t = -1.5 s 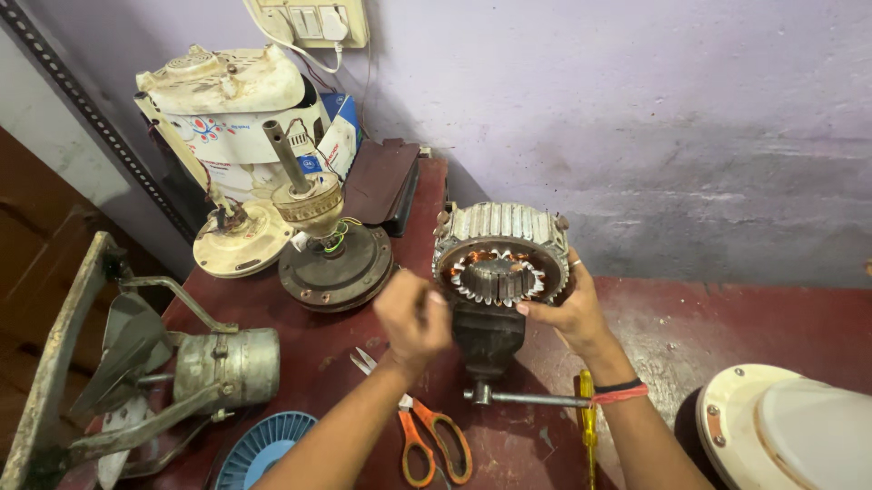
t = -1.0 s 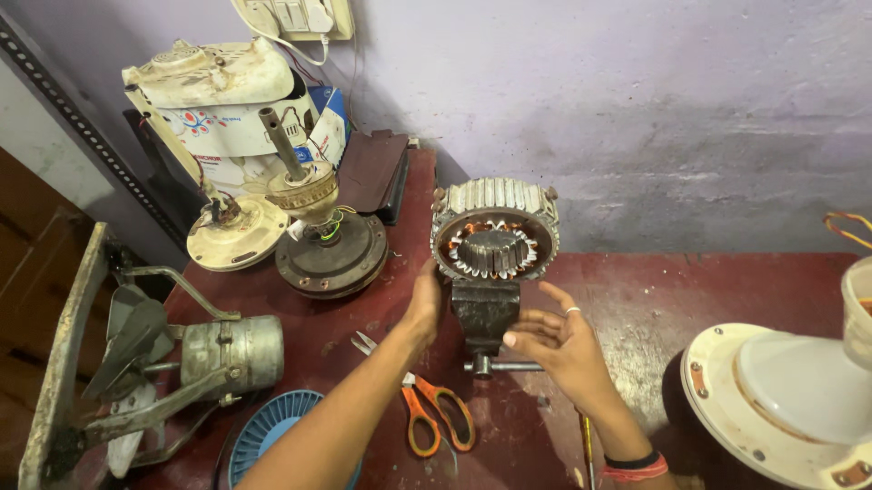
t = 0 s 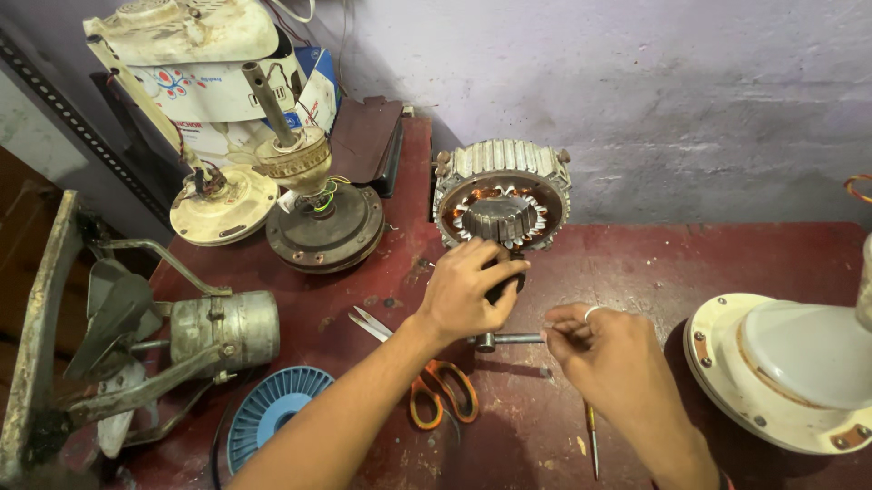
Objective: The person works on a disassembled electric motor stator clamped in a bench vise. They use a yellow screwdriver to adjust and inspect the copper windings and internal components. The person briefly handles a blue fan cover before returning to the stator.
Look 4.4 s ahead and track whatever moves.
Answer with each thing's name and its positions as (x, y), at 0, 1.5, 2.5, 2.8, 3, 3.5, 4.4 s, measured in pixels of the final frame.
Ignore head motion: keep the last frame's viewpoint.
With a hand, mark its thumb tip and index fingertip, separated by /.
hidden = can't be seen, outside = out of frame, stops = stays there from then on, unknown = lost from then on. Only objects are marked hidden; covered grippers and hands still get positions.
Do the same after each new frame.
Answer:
left hand: (512, 284)/(524, 265) (486, 260)/(501, 222) (504, 255)/(499, 227) (509, 260)/(501, 219) (510, 266)/(499, 216) (495, 261)/(492, 219) (517, 277)/(488, 278)
right hand: (551, 332)/(551, 315) (523, 269)/(534, 256) (514, 265)/(522, 251) (518, 291)/(527, 279) (508, 289)/(520, 280) (510, 254)/(510, 259) (510, 247)/(517, 251)

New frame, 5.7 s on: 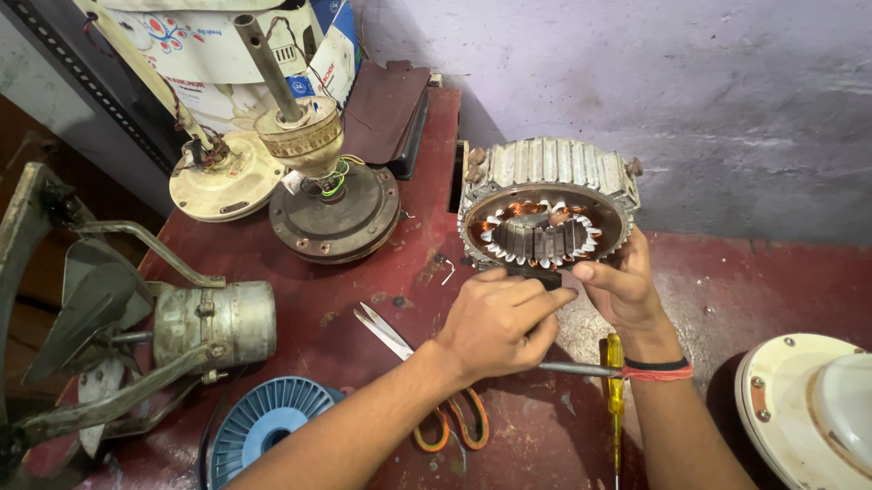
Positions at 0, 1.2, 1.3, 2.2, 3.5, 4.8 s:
motor stator with copper windings: (548, 206) (548, 209) (548, 209) (550, 209) (544, 210) (549, 236)
dark metal bench vise: (540, 279) (540, 279) (540, 279) (540, 279) (511, 329) outside
left hand: (550, 315)/(570, 296) (557, 326)/(572, 316) (557, 328)/(569, 318) (553, 344)/(549, 339) (515, 313)/(502, 278) (478, 305)/(435, 313)
right hand: (580, 268)/(575, 213) (554, 276)/(564, 218) (555, 276)/(566, 214) (569, 268)/(582, 200) (580, 326)/(577, 290) (607, 372)/(600, 352)

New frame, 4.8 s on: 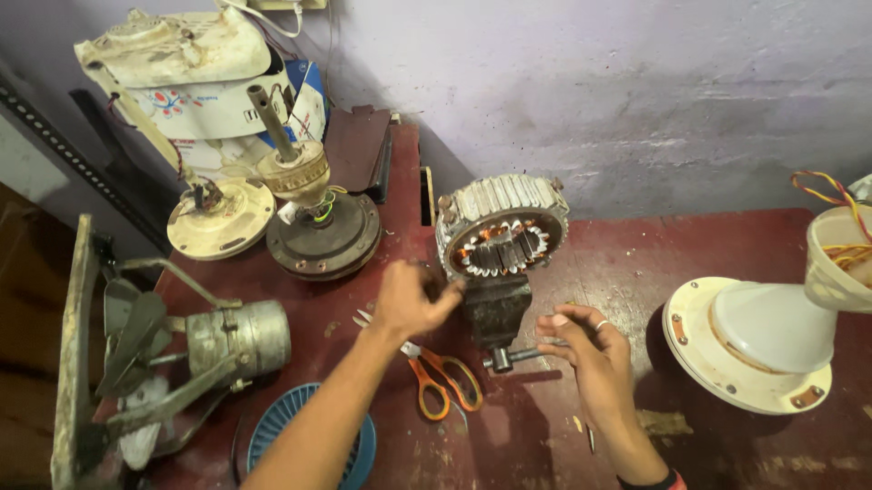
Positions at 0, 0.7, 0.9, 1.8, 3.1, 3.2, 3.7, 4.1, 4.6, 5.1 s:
left hand: (460, 290)/(427, 303) (520, 319)/(543, 291) (534, 318)/(550, 291) (489, 303)/(511, 267) (508, 286)/(495, 248) (508, 286)/(494, 246) (518, 300)/(494, 311) (517, 302)/(502, 308) (516, 296)/(504, 302) (518, 297)/(507, 300)
right hand: (561, 322)/(555, 311) (536, 371)/(532, 364) (537, 371)/(535, 361) (532, 261)/(538, 260) (528, 294)/(527, 282) (527, 288)/(525, 274) (527, 271)/(533, 263) (526, 268)/(548, 267) (573, 175)/(540, 191) (522, 190)/(517, 196)

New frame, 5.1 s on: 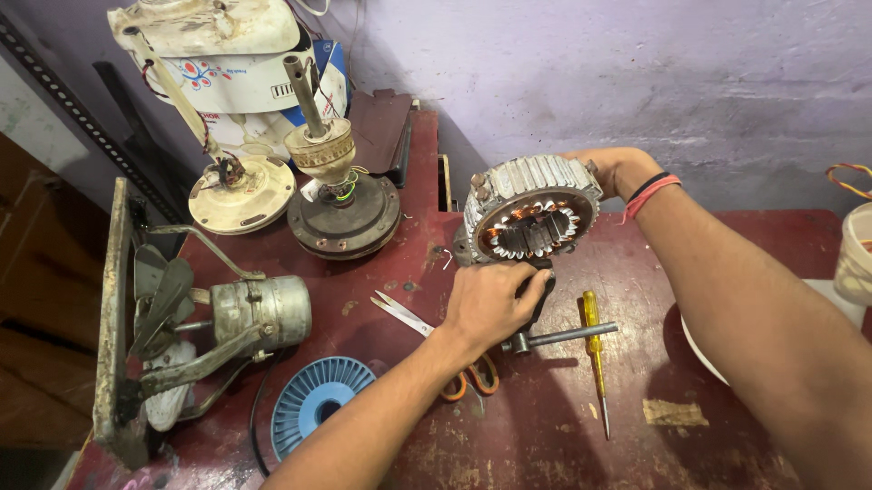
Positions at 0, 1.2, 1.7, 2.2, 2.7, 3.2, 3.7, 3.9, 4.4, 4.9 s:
left hand: (547, 276)/(534, 280) (562, 297)/(550, 298) (564, 303)/(551, 301) (564, 300)/(552, 300) (558, 287)/(547, 292) (548, 274)/(534, 272) (477, 258)/(476, 256) (429, 202)/(441, 207) (492, 174)/(520, 186) (488, 179)/(515, 195)
right hand: (546, 180)/(539, 186) (592, 270)/(595, 273) (560, 253)/(557, 197) (548, 252)/(545, 214) (549, 252)/(546, 206) (581, 262)/(579, 262) (546, 263)/(543, 268) stops

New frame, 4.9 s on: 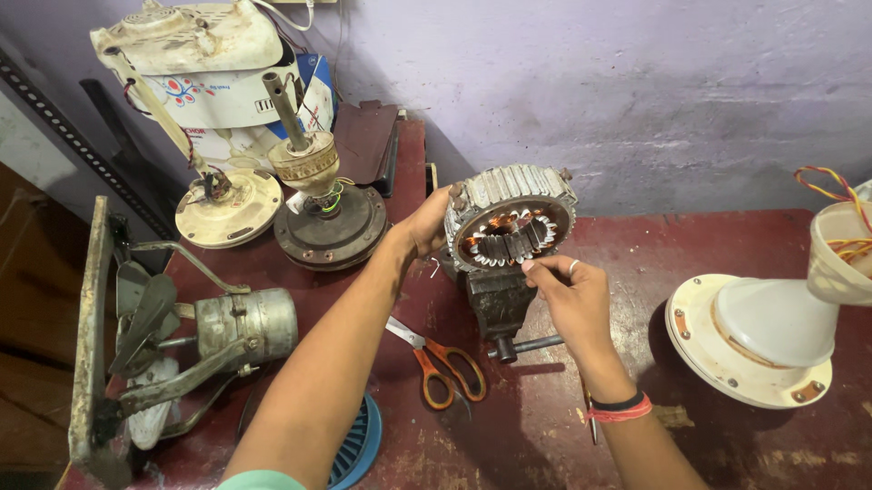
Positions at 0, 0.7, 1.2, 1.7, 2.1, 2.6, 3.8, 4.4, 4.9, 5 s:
left hand: (468, 183)/(495, 198) (476, 190)/(497, 202) (434, 183)/(445, 192) (516, 287)/(494, 297) (529, 290)/(515, 286) (540, 306)/(518, 301) (551, 381)/(550, 372) (530, 293)/(508, 308) (510, 276)/(441, 220) (510, 279)/(445, 216)
right hand: (528, 265)/(526, 269) (541, 276)/(538, 282) (530, 287)/(537, 288) (537, 253)/(544, 189) (521, 257)/(524, 217) (526, 261)/(525, 222) (531, 261)/(529, 217) (525, 262)/(522, 220) stops

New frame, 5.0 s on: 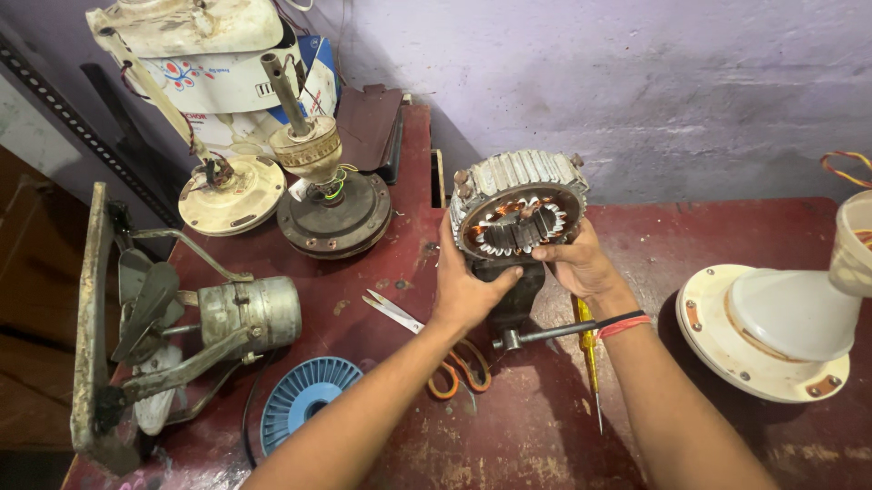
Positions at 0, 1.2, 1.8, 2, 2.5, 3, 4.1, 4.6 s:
left hand: (520, 269)/(453, 203) (520, 262)/(493, 211) (511, 268)/(480, 207) (467, 257)/(436, 201) (528, 284)/(548, 249) (533, 287)/(547, 252) (542, 305)/(550, 286) (534, 280)/(543, 251)
right hand: (534, 253)/(533, 208) (527, 259)/(533, 214) (538, 271)/(550, 209) (543, 283)/(564, 239) (548, 327)/(557, 302) (550, 356)/(553, 339) (541, 250)/(540, 203) (560, 253)/(573, 210)

